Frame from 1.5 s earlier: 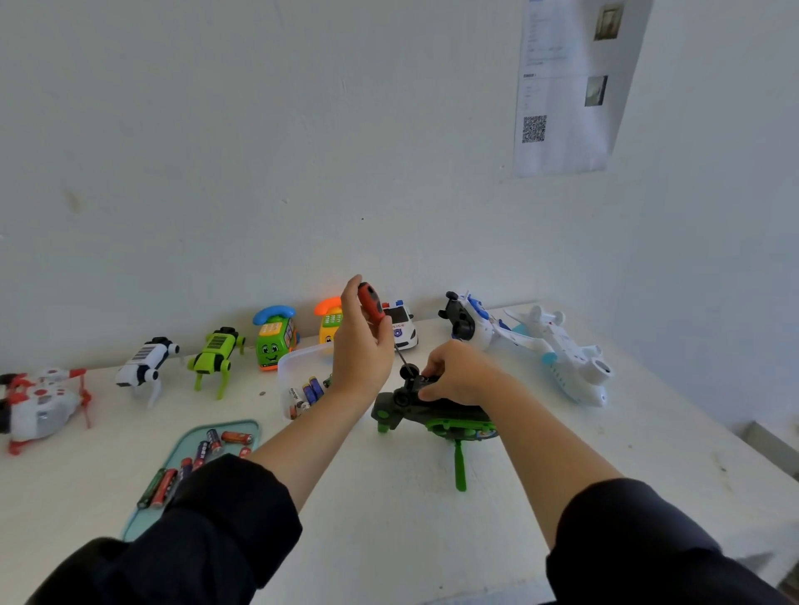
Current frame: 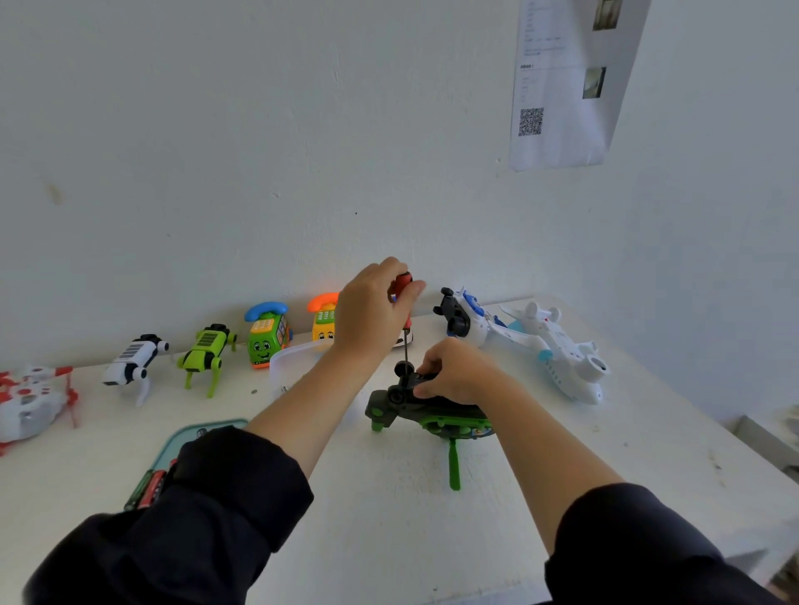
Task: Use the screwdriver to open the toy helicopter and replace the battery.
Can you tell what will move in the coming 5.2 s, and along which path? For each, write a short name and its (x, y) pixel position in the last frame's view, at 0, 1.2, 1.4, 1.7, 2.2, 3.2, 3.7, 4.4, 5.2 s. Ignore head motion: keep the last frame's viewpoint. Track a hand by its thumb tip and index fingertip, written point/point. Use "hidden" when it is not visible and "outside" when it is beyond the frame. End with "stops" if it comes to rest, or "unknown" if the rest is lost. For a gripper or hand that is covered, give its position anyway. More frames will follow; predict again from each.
red-handled screwdriver: (404, 323) (407, 320) (408, 324) (413, 320) (408, 323) (402, 327) (399, 327) (403, 329) (385, 329)
left hand: (420, 275)/(403, 276) (412, 276)/(409, 262) (425, 284)/(411, 268) (418, 277)/(418, 263) (422, 280)/(410, 279) (392, 284)/(395, 290) (408, 287)/(389, 297) (410, 291)/(400, 288) (388, 298)/(381, 290)

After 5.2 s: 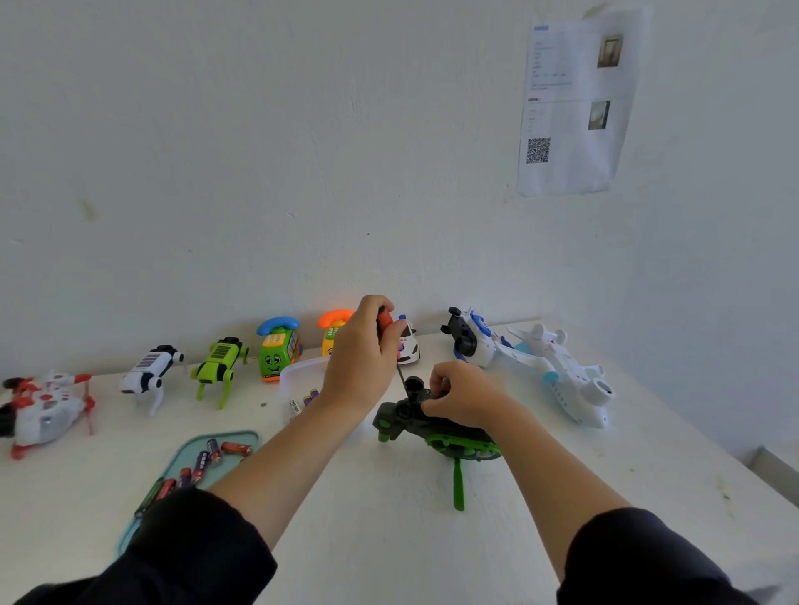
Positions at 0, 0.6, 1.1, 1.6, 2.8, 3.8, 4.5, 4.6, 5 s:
red-handled screwdriver: (393, 347) (263, 385) (323, 362) (364, 351) (400, 351) (410, 336) stops
left hand: (397, 317)/(390, 309) (262, 382)/(245, 389) (317, 325)/(319, 337) (342, 321)/(335, 315) (399, 320)/(395, 334) (406, 291)/(411, 280) (401, 296)/(407, 295) (396, 299)/(403, 289) (431, 303)/(402, 311)

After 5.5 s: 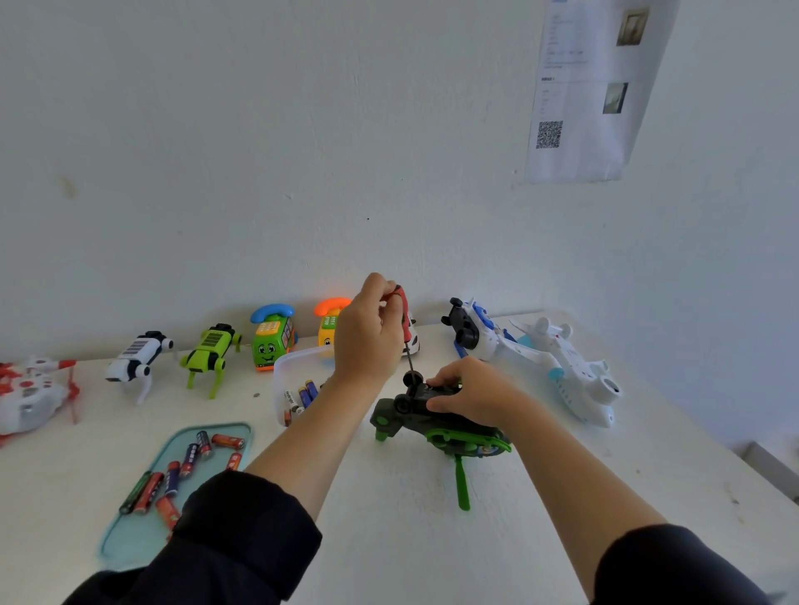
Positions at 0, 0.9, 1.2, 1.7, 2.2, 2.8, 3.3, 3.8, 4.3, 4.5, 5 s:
red-handled screwdriver: (407, 334) (416, 331) (411, 327) (418, 325) (424, 319) (409, 326) (408, 329) (405, 332) (414, 334) (422, 335) (408, 332)
left hand: (393, 289)/(396, 297) (420, 288)/(416, 285) (439, 298)/(421, 295) (440, 307)/(421, 291) (462, 304)/(425, 303) (424, 303)/(402, 284) (427, 304)/(415, 280) (417, 304)/(396, 297) (428, 301)/(415, 298) (424, 299)/(427, 296) (414, 308)/(408, 295)

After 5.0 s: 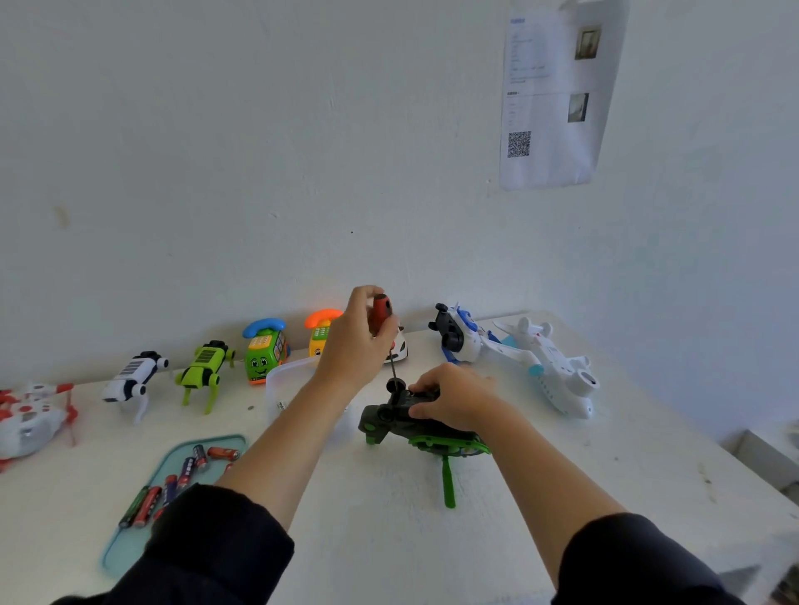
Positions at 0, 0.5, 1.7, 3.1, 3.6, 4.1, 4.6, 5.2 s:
red-handled screwdriver: (388, 337) (374, 350) (339, 362) (382, 344) (383, 342) (393, 335) (394, 339) (401, 343)
left hand: (393, 314)/(386, 302) (384, 344)/(369, 336) (333, 346)/(315, 338) (382, 294)/(386, 288) (375, 292)/(388, 299) (396, 293)/(397, 297) (388, 299)/(393, 282) (404, 304)/(408, 302)
right hand: (408, 405)/(408, 384) (406, 406)/(407, 388) (405, 410)/(409, 396) stops

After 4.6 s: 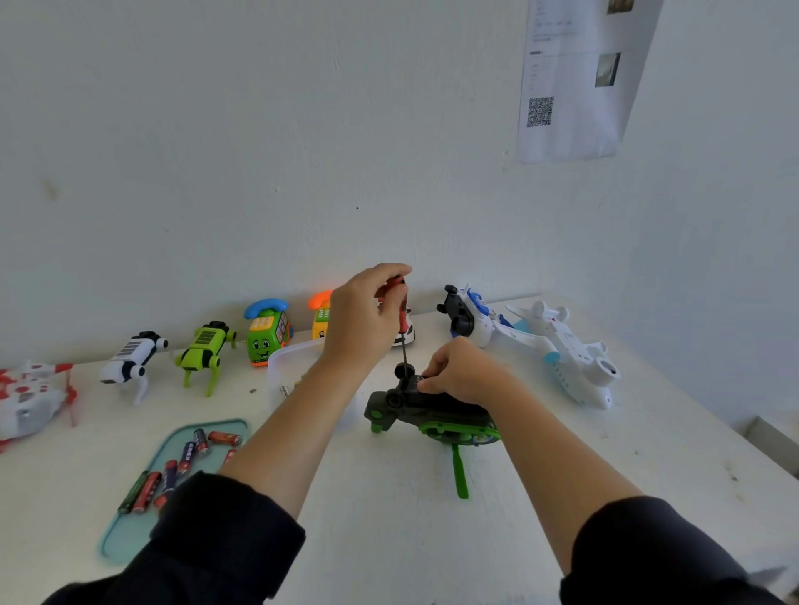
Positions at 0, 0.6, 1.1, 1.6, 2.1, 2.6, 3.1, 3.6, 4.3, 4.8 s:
red-handled screwdriver: (403, 324) (411, 328) (405, 331) (394, 327) (390, 325) (393, 326) (409, 331) (404, 319) (396, 330) (369, 337)
left hand: (397, 281)/(403, 263) (415, 286)/(419, 284) (397, 291)/(422, 288) (385, 284)/(381, 289) (376, 286)/(379, 286) (377, 289)/(395, 282) (406, 271)/(409, 296) (372, 269)/(402, 283) (386, 268)/(403, 278) (332, 288)/(352, 295)
right hand: (410, 384)/(424, 385) (411, 386)/(422, 388) (412, 387)/(422, 387) (411, 386)/(420, 387) (410, 389)/(421, 390) (410, 389)/(419, 390) (411, 388)/(421, 388) (410, 388)/(420, 390) (412, 385)/(419, 383) (407, 408)/(417, 388)

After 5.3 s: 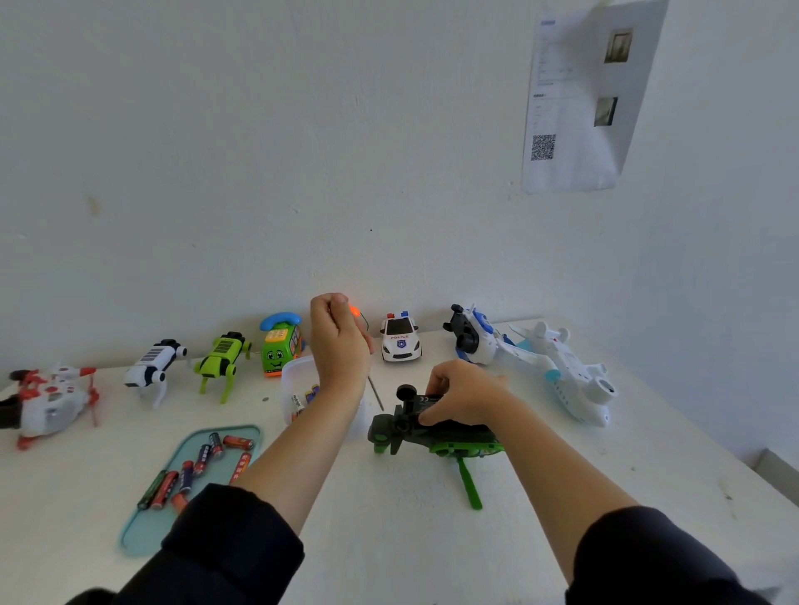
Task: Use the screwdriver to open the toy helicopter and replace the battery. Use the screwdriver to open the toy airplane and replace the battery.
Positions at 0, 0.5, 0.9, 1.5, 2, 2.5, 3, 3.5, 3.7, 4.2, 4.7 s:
red-handled screwdriver: (363, 357) (266, 449) (285, 459) (297, 458) stops
green toy helicopter: (439, 432) (446, 428) (460, 400) (343, 334) (76, 301) outside outside outside (30, 368) (50, 367) (21, 372)
white and red toy helicopter: (50, 403) (50, 403) (50, 403) (50, 403) (50, 403) (33, 398) (32, 412) (128, 327) (168, 318) (233, 324) (337, 330)
left hand: (332, 292)/(351, 301) (264, 414)/(254, 414) (274, 418)/(260, 415) (359, 331)/(347, 336) (120, 298)/(103, 300) outside outside (47, 378)/(5, 375) (86, 381)/(42, 372) (100, 373)/(37, 371) (252, 306)/(253, 309)
right hand: (416, 416)/(425, 398) (422, 428)/(430, 395) (448, 370)/(454, 367) (362, 315)/(356, 323) (254, 310)/(254, 315) outside/(63, 369) outside/(51, 393) (115, 322)/(139, 316) (165, 317)/(181, 313) (229, 320)/(245, 317) (340, 314)/(342, 323)

